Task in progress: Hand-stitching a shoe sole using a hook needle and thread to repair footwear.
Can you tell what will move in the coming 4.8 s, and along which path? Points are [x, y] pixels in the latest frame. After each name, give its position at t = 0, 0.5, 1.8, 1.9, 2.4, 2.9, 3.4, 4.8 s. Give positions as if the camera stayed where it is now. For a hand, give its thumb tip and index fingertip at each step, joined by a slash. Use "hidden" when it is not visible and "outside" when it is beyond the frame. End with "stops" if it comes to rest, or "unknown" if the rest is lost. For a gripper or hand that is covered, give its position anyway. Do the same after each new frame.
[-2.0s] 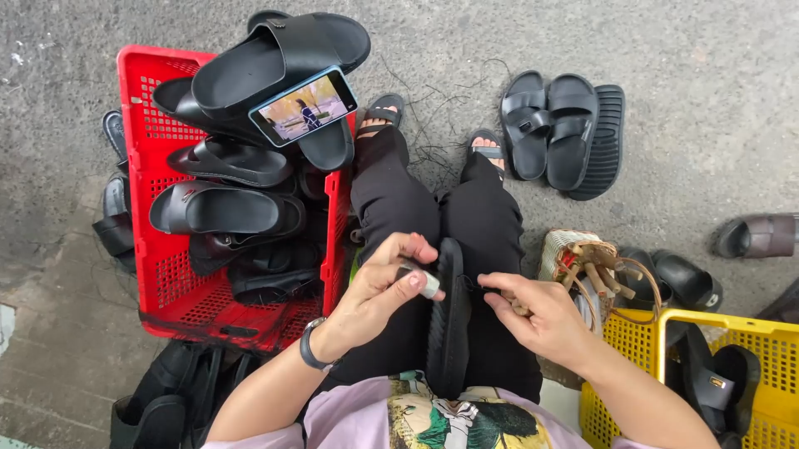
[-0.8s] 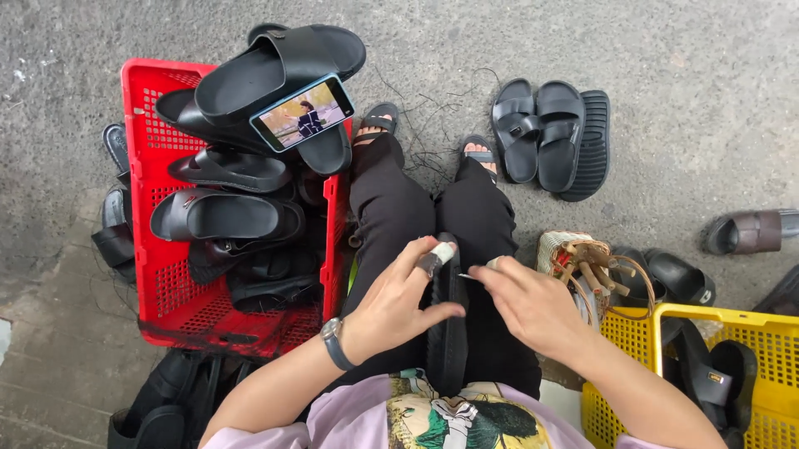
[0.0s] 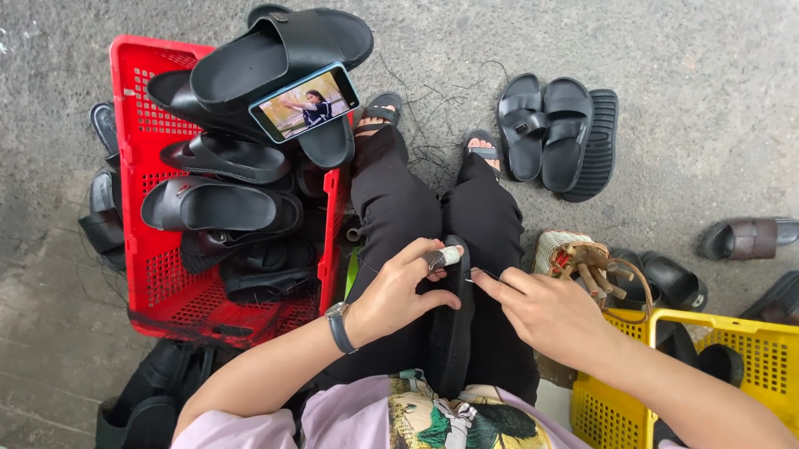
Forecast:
left hand: [456, 305]/[457, 258] [457, 300]/[446, 269] [466, 303]/[440, 273] [467, 305]/[439, 273] [466, 301]/[446, 266] [468, 298]/[447, 266] [464, 298]/[440, 267] [434, 279]/[439, 275]
right hand: [508, 299]/[478, 270] [503, 293]/[477, 264] [478, 288]/[475, 271] [486, 289]/[476, 271] [507, 287]/[474, 266] [508, 289]/[468, 258] [513, 288]/[478, 262] [477, 291]/[477, 272]

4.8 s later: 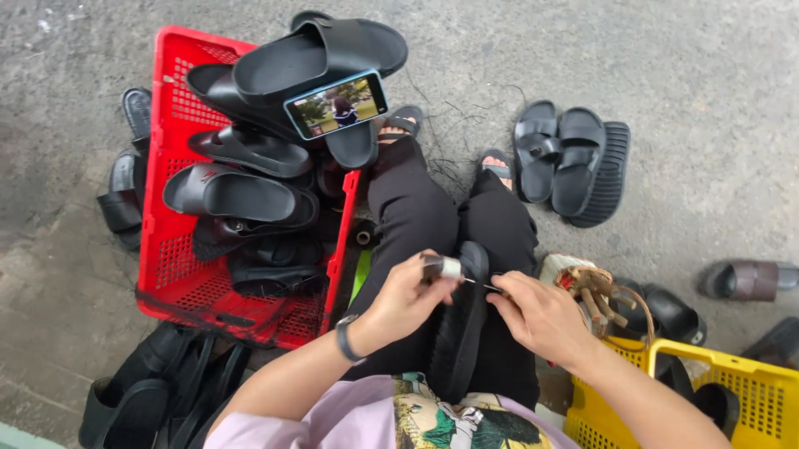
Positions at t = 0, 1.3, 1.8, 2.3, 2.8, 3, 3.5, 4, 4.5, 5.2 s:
wooden-handled hook needle: [497, 289] [510, 315] [505, 307] [494, 327] [474, 347] [497, 345] [509, 324] [545, 301] [563, 332] [508, 292]
red thread snips: hidden hidden [542, 342] [542, 342] [542, 342] [542, 342] [542, 342] [542, 342] [569, 332] [504, 281]
black stitching thread: hidden hidden hidden hidden hidden [474, 288] [441, 269] hidden hidden [487, 278]
left hand: [452, 279]/[457, 276] [478, 303]/[479, 284] [476, 308]/[468, 296] [442, 290]/[422, 300] [459, 300]/[446, 303] [438, 283]/[457, 279] [450, 307]/[431, 267] [501, 299]/[492, 276] [486, 271]/[487, 259] [487, 272]/[483, 266]
right hand: [491, 296]/[493, 277] [504, 308]/[499, 301] [510, 287]/[497, 277] [488, 333]/[484, 325] [468, 347]/[463, 333] [488, 350]/[478, 343] [495, 322]/[485, 318] [525, 304]/[528, 301] [567, 348]/[567, 332] [486, 287]/[491, 268]

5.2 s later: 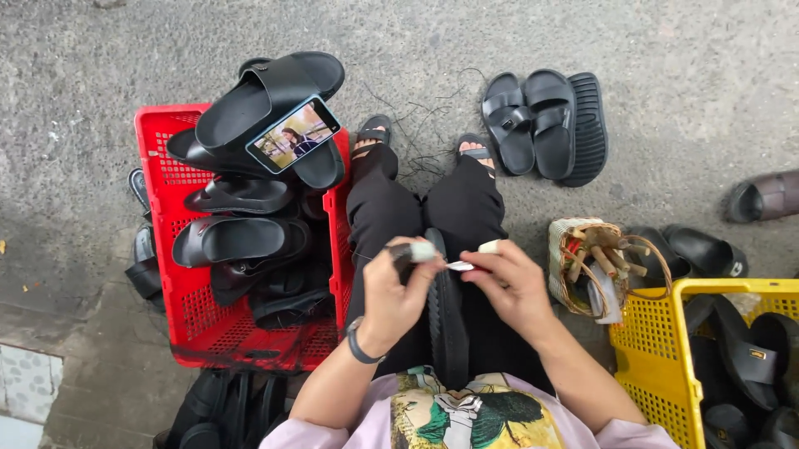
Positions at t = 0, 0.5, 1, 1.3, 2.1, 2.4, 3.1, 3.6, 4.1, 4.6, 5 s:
black slide sandal: [447, 309] [447, 309] [447, 309] [444, 290] [339, 290] [217, 254] [231, 204] stops
black double-strap sandal: [508, 123] [508, 123] [508, 123] [508, 123] [508, 123] [508, 123] [508, 123] [508, 123] [508, 123] [528, 121] [544, 116]
wooden-handled hook needle: [482, 274] [454, 292] [478, 269] [580, 267] [557, 285] [570, 287] [551, 331] [561, 337] [527, 185] [520, 153] [555, 153]
red thread snips: [469, 264] [443, 272] [447, 248] [560, 250] [556, 292] [563, 297] [560, 290] [560, 291] [594, 313] stops
black stitching thread: [442, 266] [426, 278] hidden hidden hidden hidden hidden hidden hidden hidden hidden
left hand: [441, 260]/[434, 256] [433, 288]/[412, 296] [457, 333]/[410, 260] [465, 325]/[430, 263] [337, 325]/[327, 263] [220, 277]/[197, 267] [307, 258]/[296, 241] [391, 266]/[384, 263] [419, 269]/[422, 259] [416, 270]/[417, 265] [416, 284]/[418, 279]
right hand: [460, 274]/[458, 255] [463, 265]/[454, 250] [467, 251]/[458, 225] [554, 262]/[559, 234] [552, 298]/[557, 285] [566, 303]/[572, 295] [544, 302]/[548, 290] [543, 305]/[546, 294] [522, 153]/[518, 144] [537, 127]/[544, 124] [571, 122]/[567, 126]

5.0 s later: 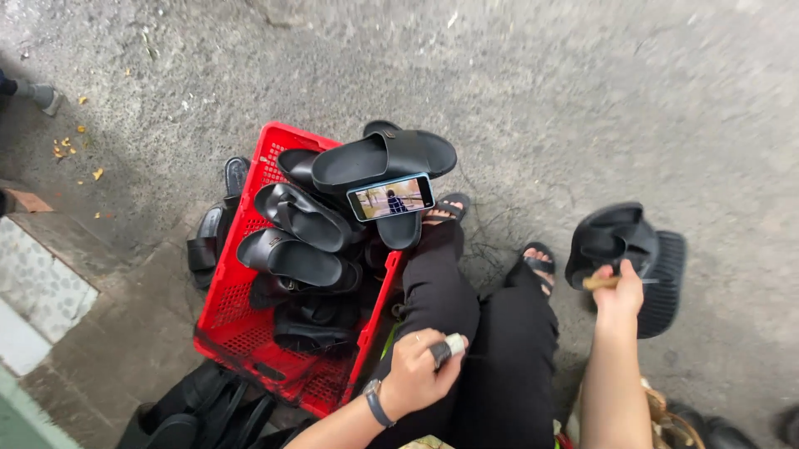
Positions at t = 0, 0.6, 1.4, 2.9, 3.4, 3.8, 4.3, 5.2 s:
black double-strap sandal: [604, 246] [498, 393] [512, 403] [526, 396] stops
wooden-handled hook needle: [605, 283] [592, 348] outside outside outside outside outside outside
left hand: [458, 347]/[461, 343] outside/[492, 395] outside/[487, 407] outside outside outside/[461, 438] outside outside
right hand: [629, 261]/[624, 263] outside/[507, 410] outside outside outside outside outside outside

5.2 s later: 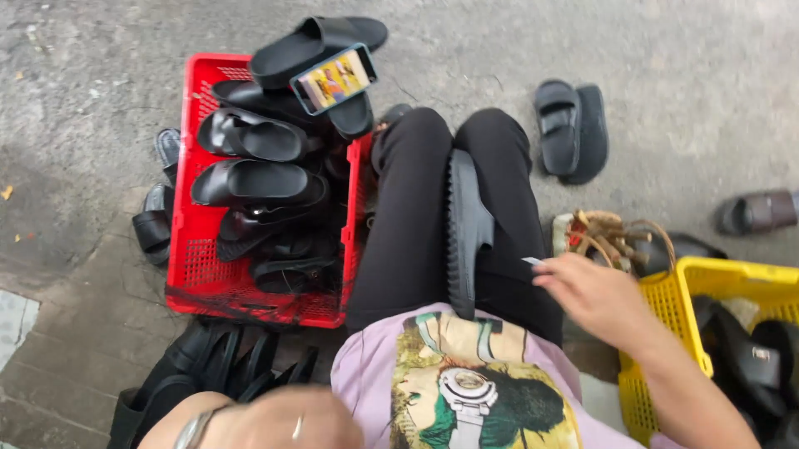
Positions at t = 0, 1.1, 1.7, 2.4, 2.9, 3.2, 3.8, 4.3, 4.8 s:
black double-strap sandal: [467, 232] [444, 209] [438, 213] [438, 213] [442, 218] [457, 215] [443, 217] [449, 216] [452, 223]
wooden-handled hook needle: [544, 266] [462, 287] [462, 287] [497, 314] [643, 232] [595, 257] [502, 304] [494, 299] [497, 306]
black stitching thread: hidden [360, 269] [438, 284] [464, 323] [502, 275] [496, 276] [481, 277] [438, 331] [437, 329]
left hand: [330, 443]/[344, 442] [452, 294]/[431, 257] [438, 302]/[433, 276] [449, 322]/[453, 312] [466, 295]/[455, 233] [464, 301]/[451, 269] [460, 310]/[440, 236] [456, 306]/[420, 289] [451, 307]/[429, 290]
right hand: [544, 286]/[536, 271] [474, 296]/[453, 276] [474, 297]/[455, 274] [485, 324]/[480, 323] [636, 250]/[634, 227] unknown

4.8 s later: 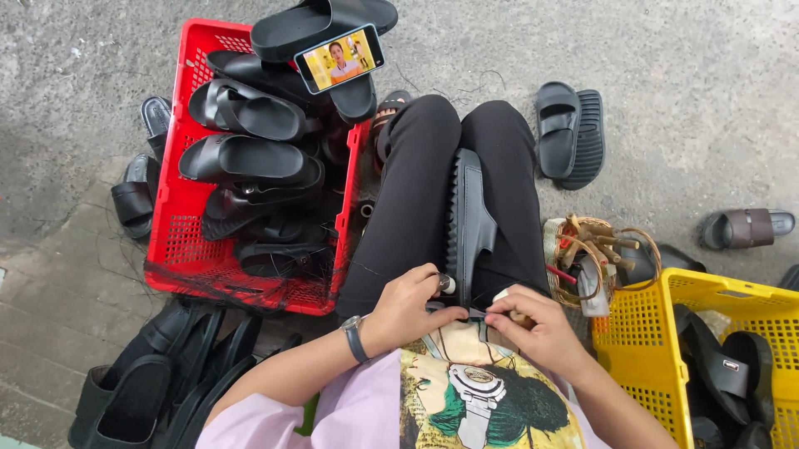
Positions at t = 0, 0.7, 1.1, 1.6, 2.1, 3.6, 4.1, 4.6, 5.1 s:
wooden-handled hook needle: [509, 317] [575, 369] [571, 361] [509, 312] [505, 308] [471, 292] [493, 295] [565, 294] [493, 302]
black stitching thread: [447, 334] [507, 332] [417, 275] [439, 319] [445, 265] [441, 304] [388, 262] [502, 275] [446, 244]
left hand: [464, 313]/[443, 294] [463, 315]/[450, 302] [317, 226]/[317, 236] [442, 287]/[420, 277] [430, 173]/[447, 199] [440, 302]/[439, 277] [457, 307]/[453, 307] [448, 296]/[428, 293] [436, 178]/[456, 203]
right hand: [494, 322]/[491, 318] [561, 386]/[566, 390] [545, 366]/[535, 361] [502, 320]/[487, 304] [489, 314]/[474, 310] [479, 307]/[469, 284] [514, 307]/[497, 285] [582, 313]/[554, 293] [486, 306]/[471, 297]

